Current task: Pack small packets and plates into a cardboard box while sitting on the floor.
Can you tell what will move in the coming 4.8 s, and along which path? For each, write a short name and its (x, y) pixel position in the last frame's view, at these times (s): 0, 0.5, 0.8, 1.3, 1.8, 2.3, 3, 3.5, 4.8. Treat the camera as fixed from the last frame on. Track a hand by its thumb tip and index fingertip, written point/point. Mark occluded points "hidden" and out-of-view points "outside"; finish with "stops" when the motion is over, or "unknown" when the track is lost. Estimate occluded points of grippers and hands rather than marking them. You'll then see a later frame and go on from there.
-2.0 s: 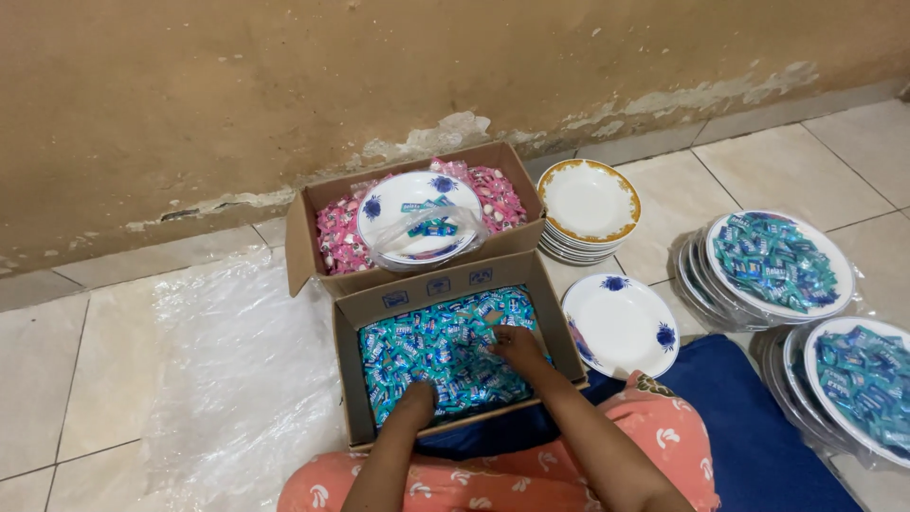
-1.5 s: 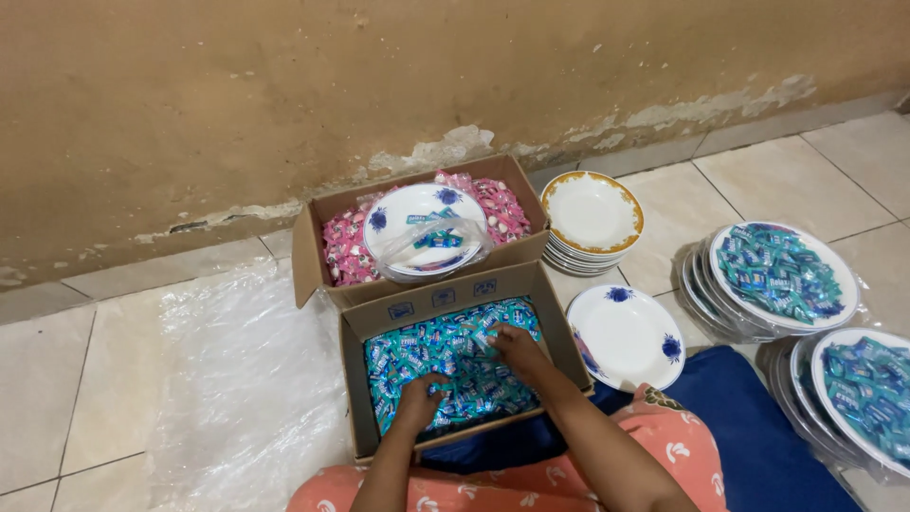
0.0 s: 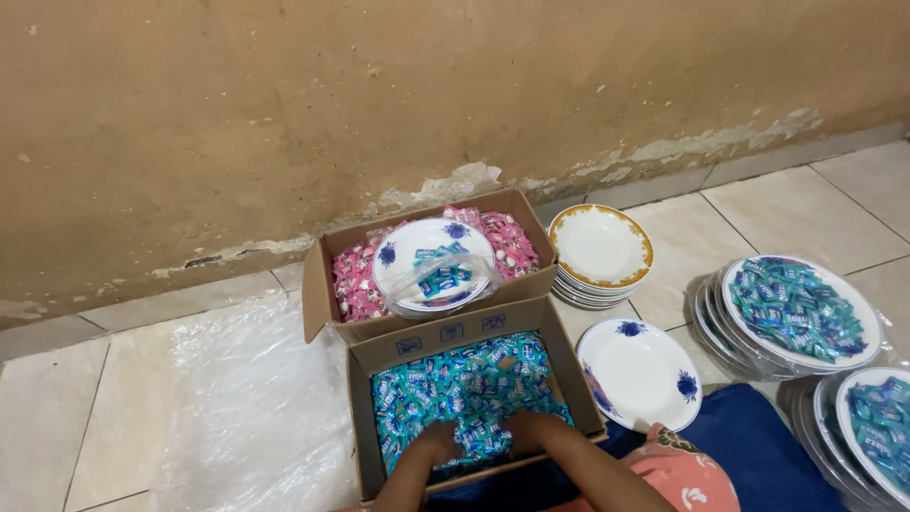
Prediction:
small bunch of teal candy packets: hidden hidden hidden (513, 375) (518, 373) (472, 319) hidden hidden hidden
small bunch of teal candy packets: hidden hidden hidden hidden (426, 407) (429, 399) (444, 324) hidden hidden
left hand: (466, 453)/(454, 423) (448, 465)/(462, 464) (454, 437)/(453, 422) (433, 404)/(434, 398) (428, 400)/(428, 394) (431, 405)/(427, 394) (439, 329)/(441, 323) (434, 475)/(439, 460) (427, 434)/(435, 427)
right hand: (511, 461)/(499, 433) (518, 458)/(501, 443) (496, 432)/(489, 414) (509, 373)/(520, 383) (512, 369)/(511, 366) (476, 324)/(474, 329) (491, 361)/(481, 366) (509, 464)/(498, 444) (509, 365)/(513, 367)

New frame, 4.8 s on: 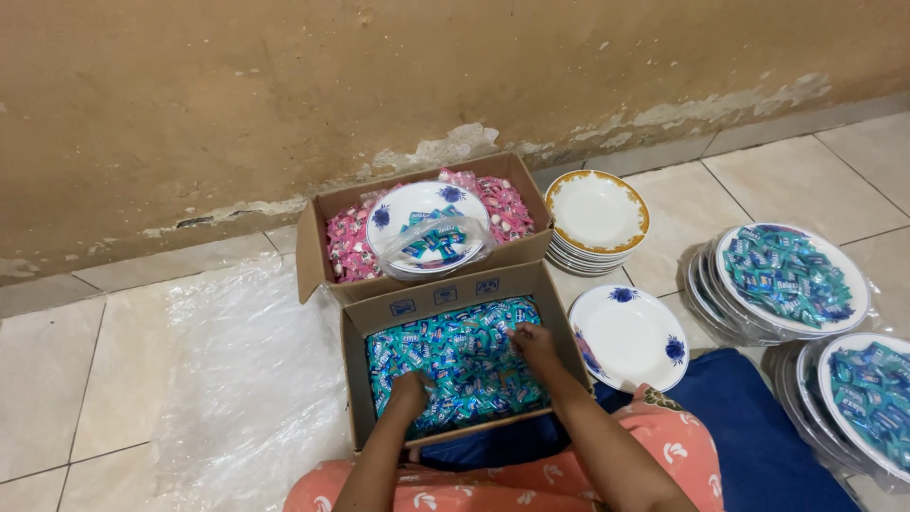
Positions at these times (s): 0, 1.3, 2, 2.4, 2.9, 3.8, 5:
left hand: (426, 395)/(434, 388) (439, 427)/(432, 398) (431, 412)/(446, 404) (429, 364)/(432, 342) (441, 401)/(452, 394) (454, 325)/(454, 325) (447, 434)/(450, 404)
right hand: (507, 330)/(511, 332) (455, 251)/(470, 247) (499, 409)/(493, 409) (497, 333)/(496, 323) (510, 330)/(512, 322) (518, 332)/(520, 331) (481, 381)/(476, 350)

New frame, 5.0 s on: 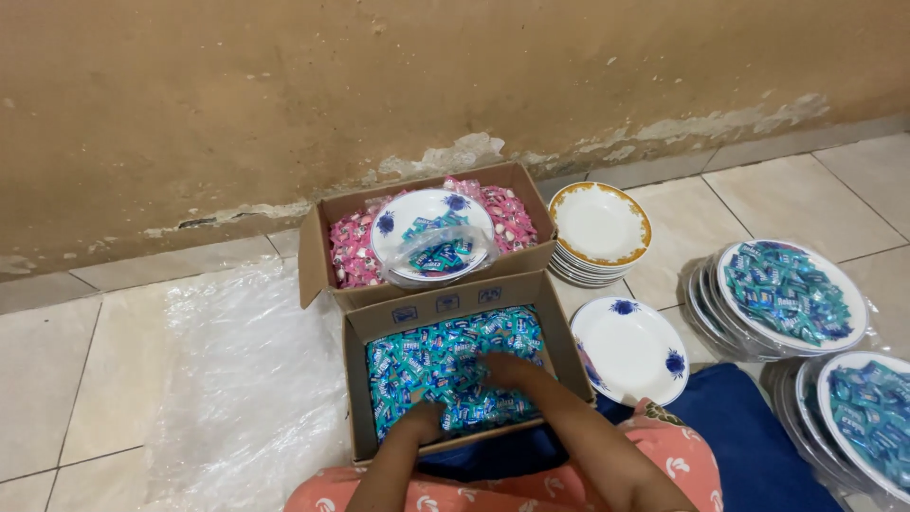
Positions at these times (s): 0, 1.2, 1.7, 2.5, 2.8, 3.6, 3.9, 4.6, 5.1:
small bunch of teal candy packets: hidden hidden hidden (438, 422) (444, 346) hidden hidden hidden hidden
small bunch of teal candy packets: hidden hidden hidden hidden (499, 380) (491, 330) (469, 256) hidden hidden
left hand: (444, 437)/(447, 407) (428, 433)/(426, 435) (435, 441)/(436, 440) (424, 430)/(453, 422) (448, 341)/(449, 323) (429, 371)/(432, 354) (441, 438)/(441, 412) (428, 443)/(444, 436) (443, 430)/(445, 421)
right hand: (479, 385)/(474, 354) (523, 341)/(527, 339) (512, 343)/(513, 336) (492, 397)/(486, 377) (497, 393)/(488, 378) (492, 328)/(496, 316) (468, 259)/(480, 248) (509, 419)/(505, 419) (482, 432)/(467, 398)

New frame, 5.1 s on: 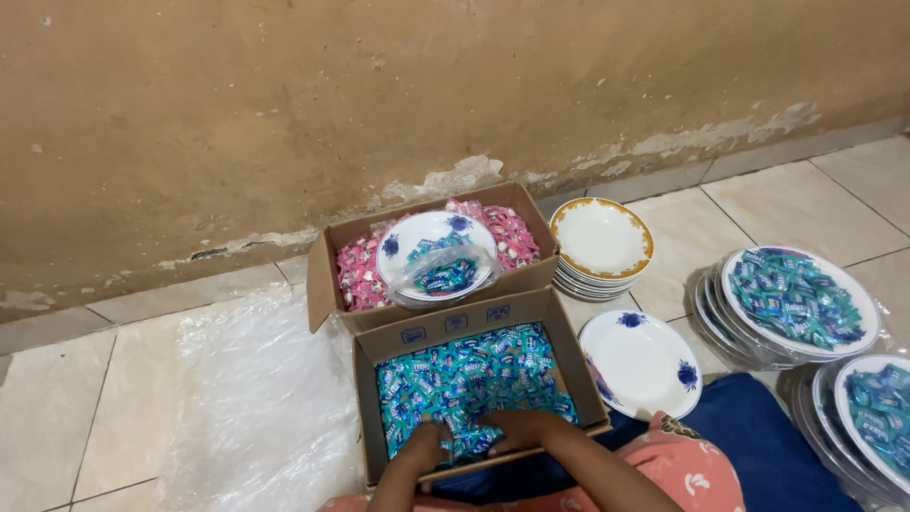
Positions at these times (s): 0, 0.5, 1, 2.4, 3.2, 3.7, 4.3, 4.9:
left hand: (452, 454)/(453, 445) (451, 437)/(459, 437) (453, 444)/(461, 434) (429, 371)/(433, 363) (447, 464)/(449, 454) (446, 460)/(450, 463) (436, 431)/(447, 429) (437, 425)/(448, 422)
right hand: (491, 455)/(475, 421) (497, 454)/(499, 452) (507, 453)/(495, 451) (495, 367)/(503, 355) (498, 457)/(499, 458) (505, 446)/(511, 445) (493, 434)/(494, 435) (500, 370)/(495, 357)

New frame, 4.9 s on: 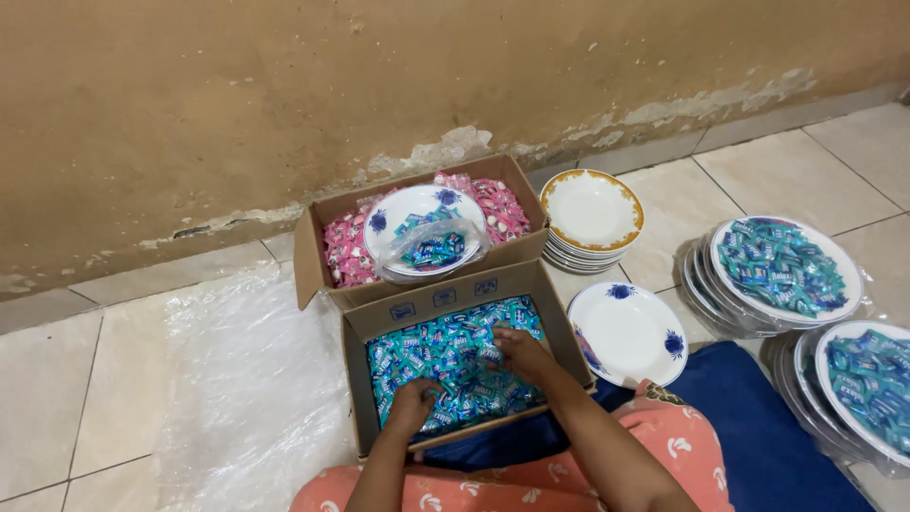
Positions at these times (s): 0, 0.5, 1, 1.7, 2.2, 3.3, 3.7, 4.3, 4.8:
small bunch of teal candy packets: hidden hidden hidden hidden hidden (437, 386) (441, 291) hidden hidden
left hand: (432, 395)/(443, 393) (438, 377)/(442, 369) (413, 260)/(411, 255) (448, 423)/(439, 401) (442, 437)/(438, 427) (442, 392)/(440, 376) (429, 286)/(432, 285) (401, 257)/(410, 264) (416, 304)/(415, 293)
right hand: (494, 341)/(489, 329) (499, 336)/(497, 342) (492, 363)/(488, 353) (457, 250)/(470, 244) (496, 421)/(497, 418) (505, 393)/(491, 389) (504, 391)/(495, 378) (500, 384)/(494, 371) (497, 362)/(492, 349)

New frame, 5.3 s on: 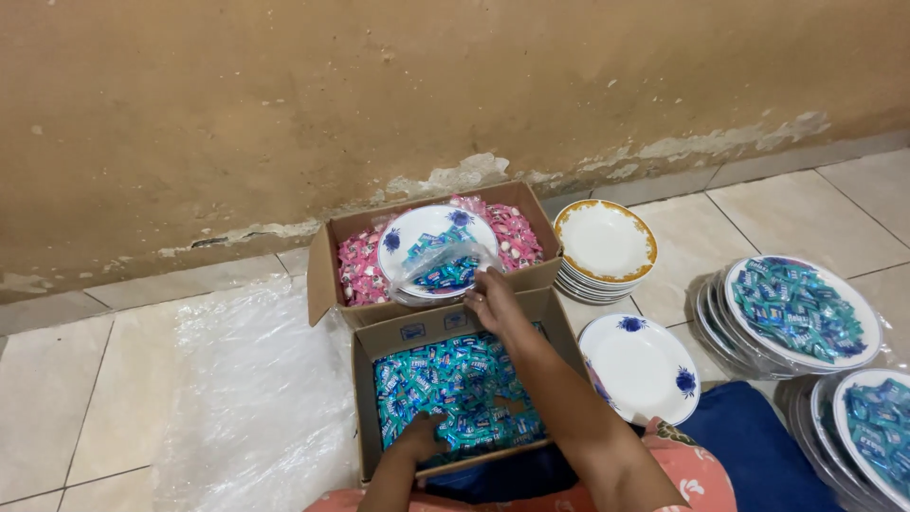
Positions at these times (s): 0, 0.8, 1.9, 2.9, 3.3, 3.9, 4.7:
small bunch of teal candy packets: hidden hidden (518, 369) (488, 323) hidden hidden hidden
left hand: (448, 448)/(446, 415) (432, 453)/(454, 446) (441, 390)/(443, 386) (434, 289)/(433, 279) (443, 405)/(427, 380) (449, 447)/(465, 430) (441, 387)/(437, 382)
right hand: (475, 270)/(478, 272) (507, 438)/(501, 440) (514, 366)/(515, 360) (494, 325)/(498, 328) (483, 301)/(478, 298) (498, 441)/(499, 433) (509, 376)/(512, 342)

